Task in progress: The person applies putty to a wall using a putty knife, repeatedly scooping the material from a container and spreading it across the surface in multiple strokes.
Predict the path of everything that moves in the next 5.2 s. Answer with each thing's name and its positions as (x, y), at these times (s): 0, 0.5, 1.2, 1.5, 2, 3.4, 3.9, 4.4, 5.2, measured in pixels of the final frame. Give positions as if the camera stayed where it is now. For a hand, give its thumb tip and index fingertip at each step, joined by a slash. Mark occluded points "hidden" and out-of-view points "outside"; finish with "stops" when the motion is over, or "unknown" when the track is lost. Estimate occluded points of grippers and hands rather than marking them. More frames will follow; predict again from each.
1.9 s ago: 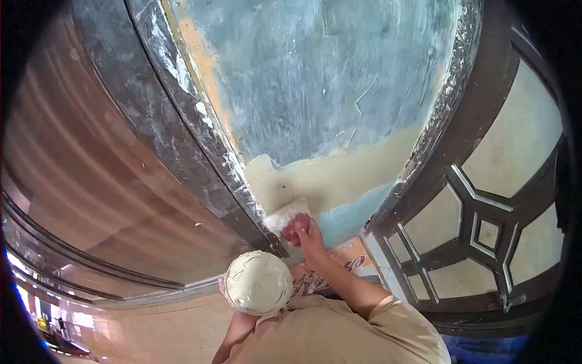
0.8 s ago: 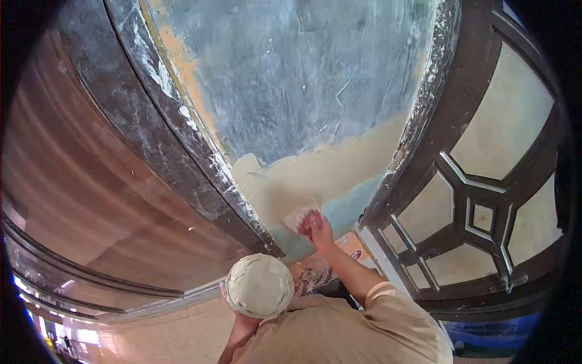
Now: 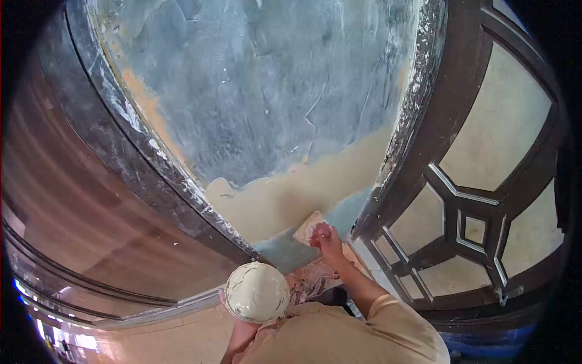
round tub of white putty: hidden (291, 277) (314, 265) (323, 260) (337, 252) hidden (259, 317) (246, 324) (239, 328)
red putty scraper: (313, 230) (334, 178) (365, 172) (361, 175) (364, 194) (306, 209) (286, 247) (261, 227) (257, 243)
right hand: (317, 229)/(319, 226) (339, 181)/(344, 177) (370, 171)/(375, 168) (369, 173)/(370, 170) (369, 192)/(369, 196) (314, 212)/(315, 208) (290, 247)/(292, 244) (266, 233)/(270, 226) (263, 241)/(265, 235)

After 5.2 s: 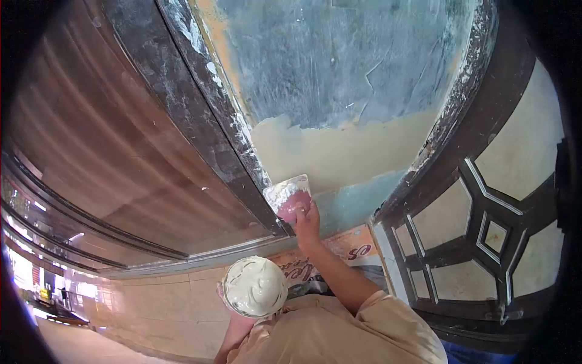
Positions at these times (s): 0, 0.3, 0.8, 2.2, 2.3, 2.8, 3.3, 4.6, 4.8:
round tub of white putty: (255, 287) (261, 285) (264, 286) (266, 277) (269, 272) (314, 259) (337, 229) (375, 214) (383, 213)
red putty scraper: (290, 199) (275, 144) (274, 148) (305, 205) (314, 231) (340, 213) (384, 162) (414, 193) (389, 179)
left hand: (216, 286)/(244, 265) (222, 287)/(244, 265) (229, 286)/(249, 264) (226, 275)/(253, 252) (225, 271)/(253, 246) (266, 255)/(300, 228) (291, 237)/(319, 201) (335, 221)/(363, 180) (343, 220)/(362, 181)
right hand: (297, 198)/(299, 193) (286, 156)/(288, 152) (287, 160)/(291, 152) (318, 200)/(312, 190) (319, 216)/(309, 209) (344, 201)/(336, 203) (395, 160)/(394, 151) (413, 189)/(414, 181) (392, 181)/(396, 164)

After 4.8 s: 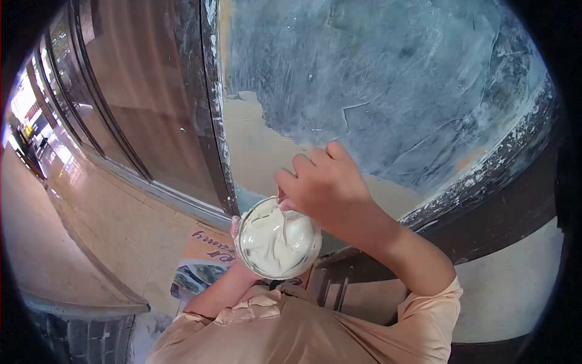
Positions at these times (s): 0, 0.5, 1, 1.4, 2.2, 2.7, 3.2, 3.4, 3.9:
round tub of white putty: (277, 239) (262, 240) hidden hidden (185, 189) (189, 190) (185, 194) (179, 190) (172, 188)
red putty scraper: (284, 205) (263, 244) (268, 239) (257, 224) (184, 129) (213, 145) (251, 205) (255, 193) (227, 120)
left hand: (234, 214)/(282, 201) (228, 218)/(270, 203) unknown
right hand: (289, 211)/(298, 196) (260, 231)/(268, 212) (267, 229)/(276, 211) (255, 217)/(254, 206) (186, 150)/(184, 140) (214, 162)/(209, 159) (258, 209)/(262, 208) (260, 194)/(260, 194) (230, 125)/(233, 126)

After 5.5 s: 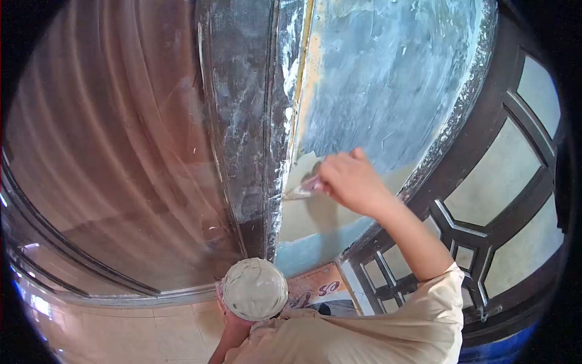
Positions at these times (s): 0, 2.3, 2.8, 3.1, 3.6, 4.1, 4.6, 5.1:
round tub of white putty: hidden hidden hidden (256, 289) (270, 287) (296, 282) (342, 264) (363, 257)
red putty scraper: (306, 187) (322, 174) (316, 243) (303, 205) (312, 221) (332, 239) (349, 230) (354, 223)
right hand: (327, 177)/(330, 169) (332, 176)/(346, 164) (324, 241)/(324, 236) (311, 217)/(315, 212) (319, 223)/(320, 222) (336, 238)/(337, 240) (353, 228)/(352, 229) (358, 222)/(357, 220)

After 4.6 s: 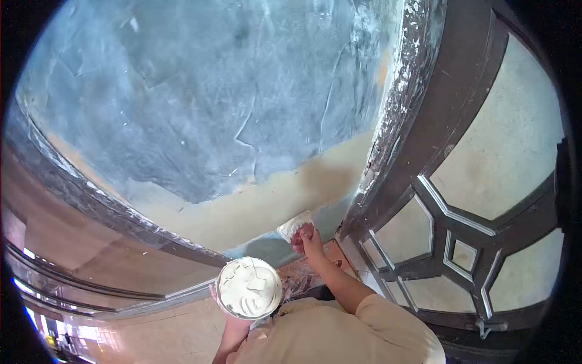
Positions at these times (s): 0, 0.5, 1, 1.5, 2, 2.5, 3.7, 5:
round tub of white putty: (248, 288) (276, 280) hidden hidden hidden (288, 274) (220, 301) (189, 311)
red putty scraper: (297, 229) (303, 219) (337, 184) (351, 175) (336, 223) (315, 246) (242, 284) (153, 313)
left hand: (211, 288)/(232, 265) (244, 292)/(256, 264) unknown
right hand: (300, 226)/(303, 227) (308, 218)/(309, 214) (341, 185)/(337, 187) (359, 172)/(353, 177) (339, 219)/(331, 222) (312, 234)/(305, 232) (256, 274)/(239, 262) (160, 306)/(152, 302)

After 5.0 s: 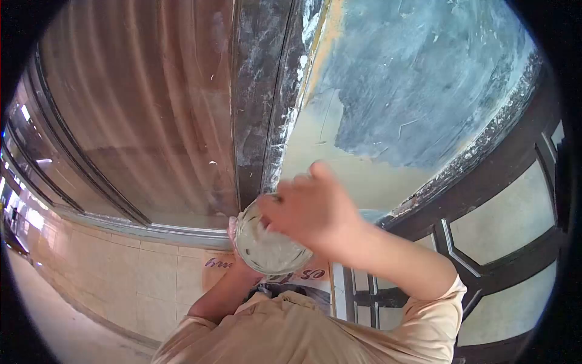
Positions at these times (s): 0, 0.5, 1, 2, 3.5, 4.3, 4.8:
round tub of white putty: (271, 239) (259, 232) (269, 234) (330, 249) hidden hidden hidden
red putty scraper: (266, 221) (270, 199) (309, 210) (347, 219) (311, 180) (306, 194) (299, 205)
left hand: (229, 214)/(275, 196) (212, 215)/(255, 195) (223, 218)/(258, 199) (293, 238)/(322, 223) unknown
right hand: (284, 215)/(286, 205) (276, 200)/(278, 185) (292, 204)/(285, 205) (352, 220)/(352, 219) (324, 181)/(316, 181) (317, 193)/(312, 194) (308, 206)/(303, 209)

